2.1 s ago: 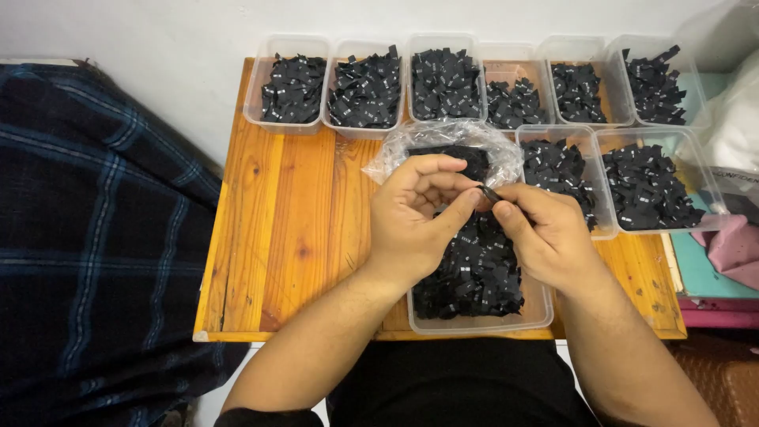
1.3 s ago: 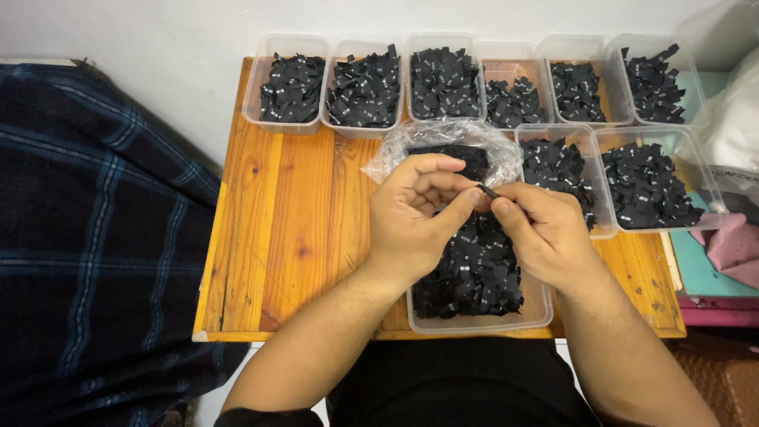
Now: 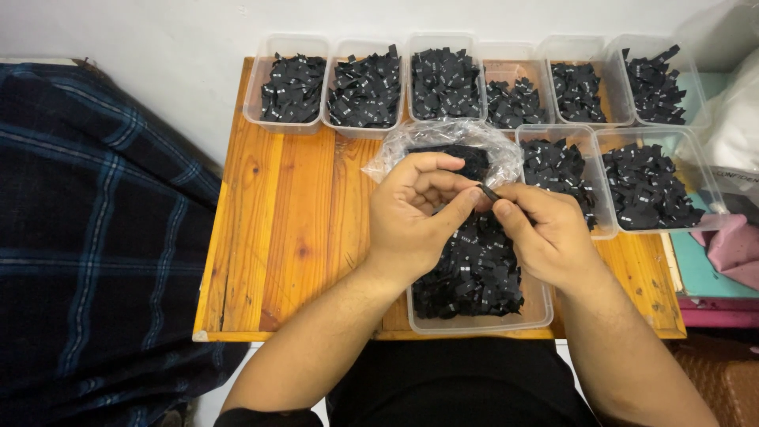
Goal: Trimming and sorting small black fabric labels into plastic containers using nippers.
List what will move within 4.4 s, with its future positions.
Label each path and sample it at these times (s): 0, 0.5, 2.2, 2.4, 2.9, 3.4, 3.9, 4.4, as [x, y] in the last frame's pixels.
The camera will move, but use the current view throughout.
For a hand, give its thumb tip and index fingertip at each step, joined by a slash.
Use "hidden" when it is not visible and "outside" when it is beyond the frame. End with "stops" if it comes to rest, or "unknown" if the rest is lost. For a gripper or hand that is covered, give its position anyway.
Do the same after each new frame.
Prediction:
pink-handled thread nippers: [498, 198] [497, 199] [493, 191] [492, 191] [491, 191] [489, 187] [480, 179] [491, 162]
small black fabric label: [478, 186] [478, 187] [473, 178] [473, 178] [471, 177] [474, 178] [466, 173] [462, 172]
left hand: [477, 191]/[461, 164] [477, 192]/[462, 164] [470, 181]/[458, 158] [469, 180]/[459, 158] [468, 179]/[458, 156] [468, 179]/[457, 155] [461, 177]/[450, 150] [453, 174]/[446, 151]
right hand: [499, 193]/[482, 202] [496, 194]/[480, 201] [493, 185]/[477, 200] [491, 184]/[475, 200] [490, 187]/[474, 203] [489, 185]/[472, 200] [480, 175]/[465, 190] [492, 165]/[479, 181]

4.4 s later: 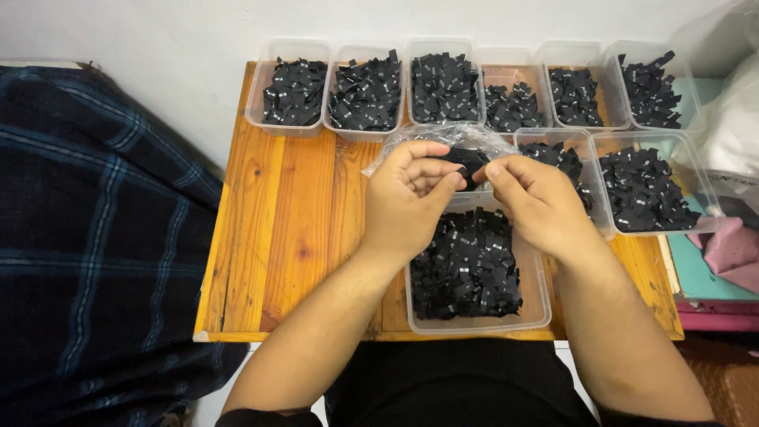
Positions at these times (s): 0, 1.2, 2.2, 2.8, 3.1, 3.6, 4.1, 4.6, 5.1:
pink-handled thread nippers: [491, 164] [521, 181] [529, 188] [538, 191] [534, 190] [493, 192] stops
small black fabric label: [463, 173] [470, 187] [478, 194] [485, 188] [483, 185] [468, 181] [468, 183] [466, 182] [464, 178]
left hand: [454, 175]/[447, 152] [476, 192]/[471, 159] [471, 194]/[482, 159] [482, 194]/[474, 161] [476, 185]/[477, 174] [462, 180]/[467, 179] stops
right hand: [492, 166]/[480, 182] [490, 177]/[489, 182] [483, 190]/[483, 181] [489, 192]/[492, 181] [486, 185]/[491, 177] [493, 189]/[474, 198] stops

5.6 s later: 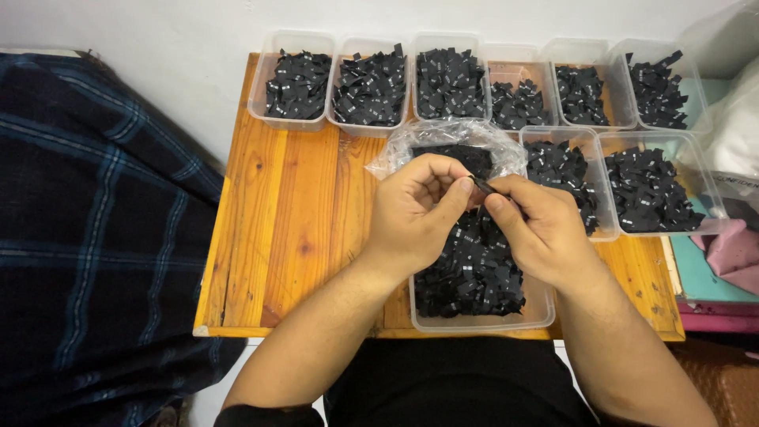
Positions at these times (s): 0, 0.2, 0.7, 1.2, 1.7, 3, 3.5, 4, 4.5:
pink-handled thread nippers: [492, 192] [492, 191] [492, 191] [492, 191] [491, 189] [486, 179] [512, 166] [527, 172] [522, 132]
small black fabric label: [471, 177] [472, 177] [469, 176] [472, 179] [471, 177] [469, 168] [466, 160] [467, 169] hidden
left hand: [467, 178]/[472, 177] [467, 178]/[470, 176] [466, 177]/[471, 176] [470, 178]/[472, 177] [469, 176]/[473, 174] [468, 165]/[471, 165] [451, 166]/[463, 155] [457, 175]/[470, 156] [462, 172]/[461, 166]
right hand: [491, 187]/[474, 201] [489, 187]/[472, 199] [492, 186]/[476, 201] [490, 186]/[474, 197] [490, 184]/[475, 199] [489, 173]/[477, 191] [499, 176]/[504, 149] [490, 176]/[494, 165] [488, 124]/[493, 123]

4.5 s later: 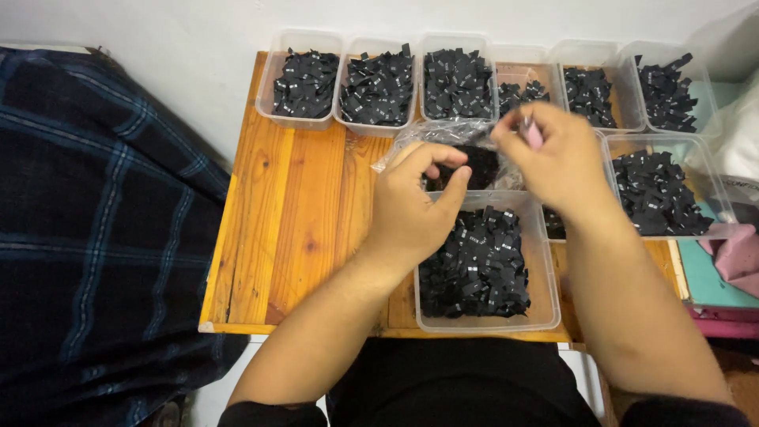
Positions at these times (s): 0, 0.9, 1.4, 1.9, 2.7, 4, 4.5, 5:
pink-handled thread nippers: [530, 130] [557, 130] [547, 154] [537, 187] [536, 223] [561, 218] [559, 206] [539, 194]
small black fabric label: hidden hidden hidden hidden [495, 193] [499, 211] [499, 199] [493, 186]
left hand: [470, 170]/[469, 164] [453, 231]/[464, 237] [458, 241]/[461, 234] [476, 228]/[473, 228] [485, 198]/[484, 205] [491, 211]/[493, 164] [497, 207]/[500, 171] [490, 188]/[492, 175]
right hand: [496, 123]/[501, 122] [547, 134]/[530, 121] [531, 150]/[520, 135] [513, 200]/[509, 184] [499, 234]/[507, 239] [508, 213]/[508, 202] [506, 198]/[508, 188] [538, 193]/[502, 187]

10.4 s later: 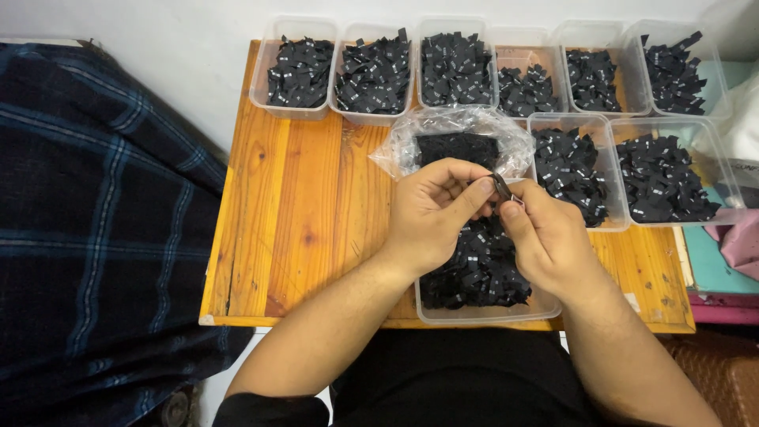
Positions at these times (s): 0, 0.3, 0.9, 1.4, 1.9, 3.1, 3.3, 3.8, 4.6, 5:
pink-handled thread nippers: [509, 196] [508, 195] [506, 193] [564, 194] [566, 206] [567, 189] [575, 188] [562, 199] [575, 178] [605, 154]
small black fabric label: [491, 177] [491, 176] [491, 175] [507, 189] [513, 209] [509, 199] [512, 197] [506, 198] [516, 186] [539, 155]
left hand: [491, 181]/[492, 174] [490, 182]/[493, 174] [489, 180]/[491, 176] [507, 199]/[513, 181] [511, 218]/[519, 173] [505, 213]/[512, 188] [505, 211]/[508, 190] [503, 207]/[507, 191] [468, 173]/[475, 165] [456, 172]/[465, 167]
right hand: [510, 196]/[493, 207] [510, 197]/[492, 207] [511, 195]/[495, 209] [530, 193]/[527, 187] [526, 202]/[527, 211] [519, 197]/[521, 197] [531, 193]/[528, 195] [513, 200]/[517, 201] [532, 179]/[535, 187] [562, 150]/[565, 158]

